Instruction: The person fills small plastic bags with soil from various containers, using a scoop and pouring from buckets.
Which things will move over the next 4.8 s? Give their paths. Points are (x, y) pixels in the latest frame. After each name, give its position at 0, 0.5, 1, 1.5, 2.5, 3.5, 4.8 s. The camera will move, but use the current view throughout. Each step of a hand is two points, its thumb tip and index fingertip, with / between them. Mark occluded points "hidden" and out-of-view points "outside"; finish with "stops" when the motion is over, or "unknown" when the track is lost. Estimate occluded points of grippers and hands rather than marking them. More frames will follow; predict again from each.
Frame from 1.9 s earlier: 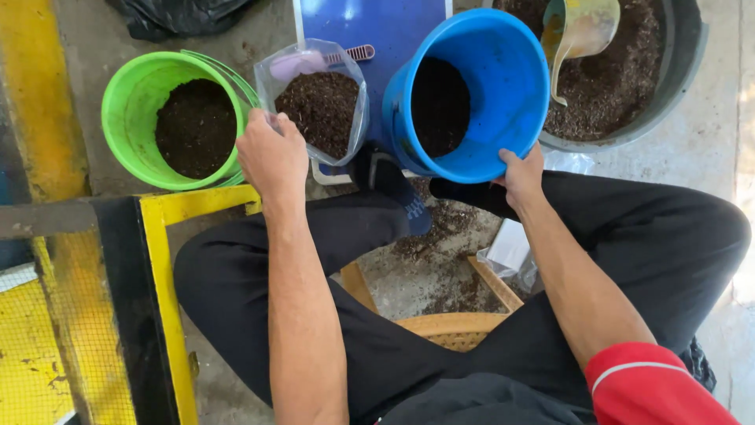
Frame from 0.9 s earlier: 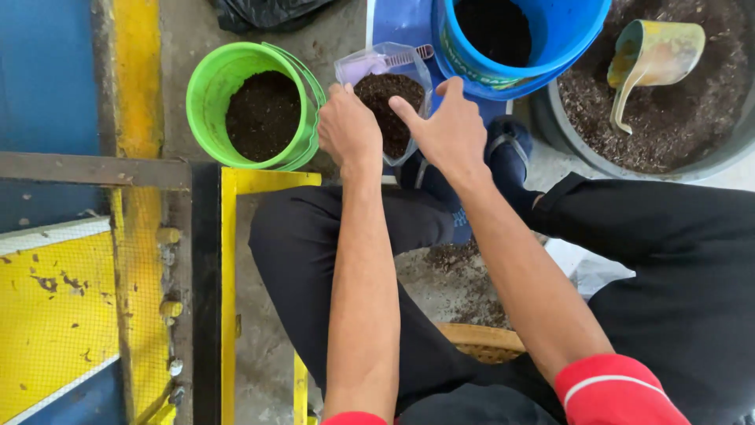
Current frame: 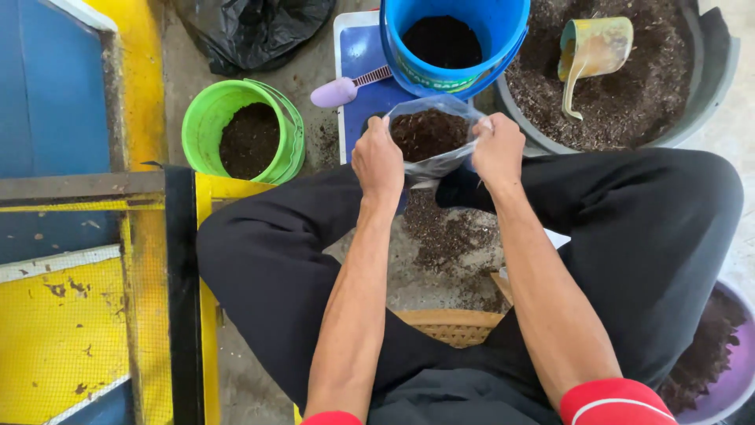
clear plastic bag of soil: (432, 137) (440, 138) (443, 142) (443, 133) (455, 137) (438, 130) (445, 161)
left hand: (386, 117)/(384, 129) (395, 115)/(389, 120) (393, 117)/(398, 121) (412, 104)/(402, 96) (428, 123)/(432, 102) (444, 174)/(456, 151) (438, 68)/(415, 65)
right hand: (484, 115)/(479, 127) (492, 122)/(498, 123) (505, 110)/(499, 113) (477, 106)/(512, 79) (467, 172)/(459, 84) (472, 130)/(470, 111) (518, 104)/(536, 44)

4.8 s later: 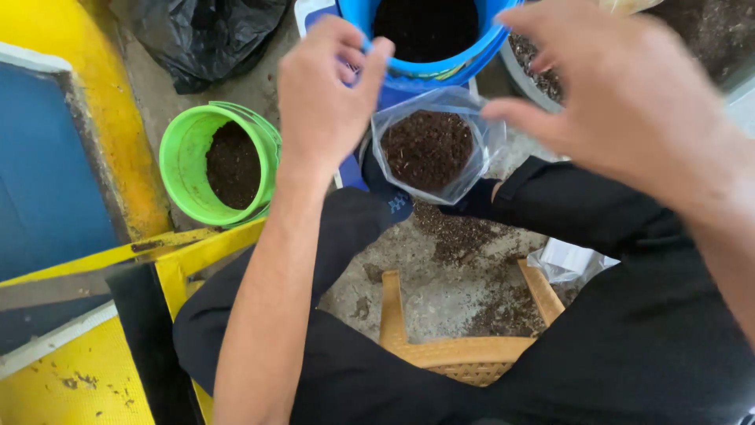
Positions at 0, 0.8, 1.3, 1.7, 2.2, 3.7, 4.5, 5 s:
blue plastic bucket: (427, 31) outside outside (627, 68) outside outside (483, 65) (497, 76)
left hand: (397, 72)/(371, 68) outside (438, 83)/(438, 65) (407, 123)/(411, 80) (536, 137)/(493, 91) (381, 47)/outside (340, 105)/(333, 93) (348, 97)/(341, 91)
right hand: (501, 115)/(519, 30) (691, 25)/outside outside outside (591, 143)/(617, 105) (529, 124)/(524, 93) (612, 60)/outside (654, 67)/(677, 56)

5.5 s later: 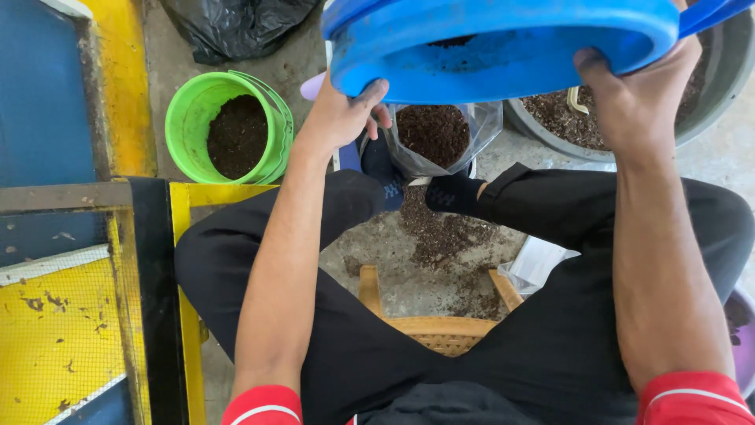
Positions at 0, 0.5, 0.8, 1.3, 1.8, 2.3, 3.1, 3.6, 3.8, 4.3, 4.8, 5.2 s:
blue plastic bucket: (501, 45) (487, 54) (484, 58) (488, 64) (487, 77) (486, 77) (476, 83) (475, 85) (473, 82) (472, 90) (472, 91) (481, 93)
left hand: (385, 84)/(374, 54) (382, 92)/(386, 82) (377, 92)/(384, 83) (379, 93)/(386, 89) (378, 88)/(384, 71) (381, 87)/(382, 61) (379, 92)/(380, 73) (379, 95)/(379, 78) (382, 96)/(380, 75) (379, 95)/(377, 79) (379, 93)/(377, 74) (384, 90)/(383, 67)
right hand: (586, 56)/(606, 37) (564, 71)/(590, 47) (567, 67)/(584, 53) (580, 61)/(590, 54) (577, 81)/(605, 56) (574, 93)/(634, 47) (557, 91)/(619, 39) (557, 83)/(596, 49) (561, 79)/(598, 44) (551, 82)/(592, 42) (557, 84)/(596, 45) (571, 88)/(631, 30)

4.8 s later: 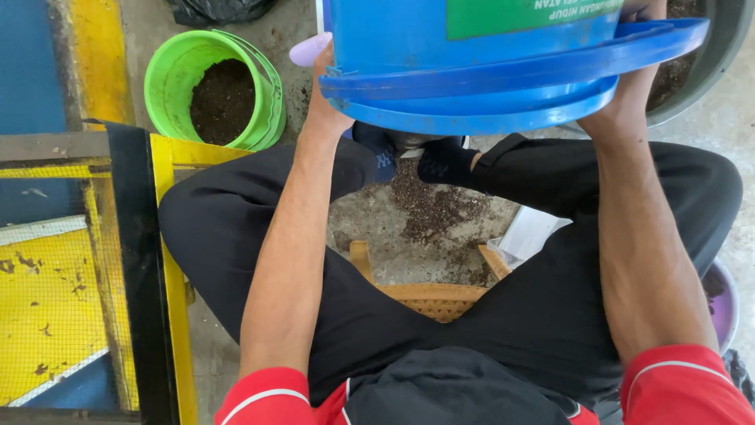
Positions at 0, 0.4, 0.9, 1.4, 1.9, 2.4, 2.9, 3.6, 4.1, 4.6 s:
blue plastic bucket: (474, 61) (484, 64) (480, 66) (477, 63) (496, 5) outside (499, 3) outside outside (434, 16)
clear plastic bag of soil: (413, 141) (413, 141) (413, 141) (413, 141) (413, 141) (413, 141) (413, 141) (413, 141) (429, 100) (428, 86)
left hand: (377, 62)/(374, 42) (382, 58)/(381, 33) (375, 59)/(377, 36) (373, 59)/(374, 39) (379, 62)/outside (263, 23)/outside outside (358, 86)/(343, 81) (387, 103)/(379, 111) (400, 99)/(385, 113)
right hand: (563, 55)/(606, 12) (575, 61)/outside (575, 53)/outside (591, 45)/(605, 20) (585, 28)/(605, 30) (603, 29)/(606, 6) (613, 25)/(636, 18) (638, 0)/outside outside (466, 0)/(471, 16)

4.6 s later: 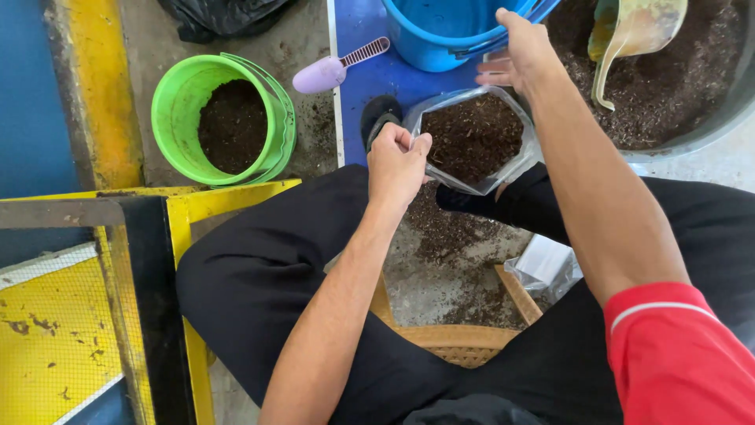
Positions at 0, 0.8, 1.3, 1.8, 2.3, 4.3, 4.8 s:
blue plastic bucket: (460, 26) (436, 42) stops
clear plastic bag of soil: (472, 139) (481, 148) (456, 145) (448, 152) (441, 152) (456, 112) (468, 105)
left hand: (428, 136)/(411, 151) (433, 136)/(419, 152) (390, 99)/(375, 114) (410, 133)/(399, 142) (373, 108)/(366, 115) unknown
right hand: (502, 15)/(502, 29) (485, 68)/(499, 57) (507, 61)/(520, 68) (509, 71)/(518, 54) (523, 83)/(528, 69) (555, 23)/(559, 15) (552, 35)/(571, 28)

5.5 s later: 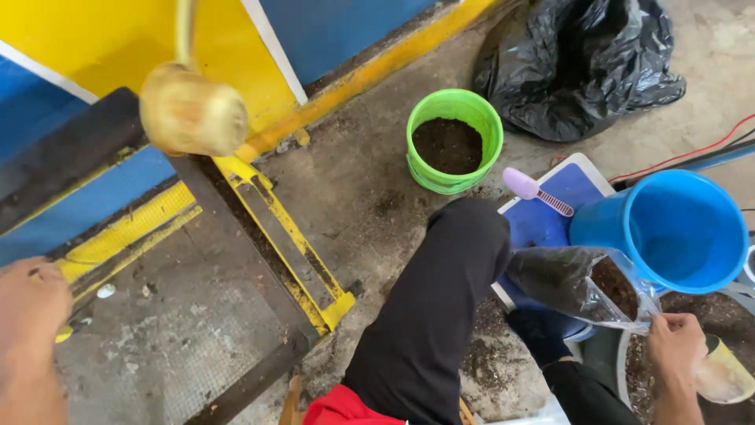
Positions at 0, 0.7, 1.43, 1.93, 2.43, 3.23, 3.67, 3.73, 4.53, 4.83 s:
clear plastic bag of soil: (580, 284) (573, 289) (592, 285) (578, 298) (575, 301) (566, 301) (561, 298) (565, 293) (580, 297) (566, 300)
green plastic bucket: (453, 141) (453, 141) (453, 141) (453, 141) (453, 141) (500, 131) (521, 133) stops
yellow metal-framed mesh sieve table: (159, 295) (185, 279) (133, 315) hidden hidden hidden hidden hidden hidden hidden
pale yellow plastic dipper: (192, 104) (192, 104) (192, 104) (192, 104) (192, 104) (192, 104) (192, 104) (192, 104) (192, 104) (361, 160)
left hand: (59, 261)/(43, 250) (292, 281)/(256, 282) (169, 335)/(140, 342) unknown
right hand: (655, 316)/(662, 324) (649, 319)/(651, 322) (667, 318)/(668, 323) (654, 330)/(656, 335) (638, 346)/(640, 349) (632, 342)/(633, 342) (631, 335)/(630, 336) (628, 328)/(628, 330) (630, 321)/(634, 332) (624, 337)/(624, 351)

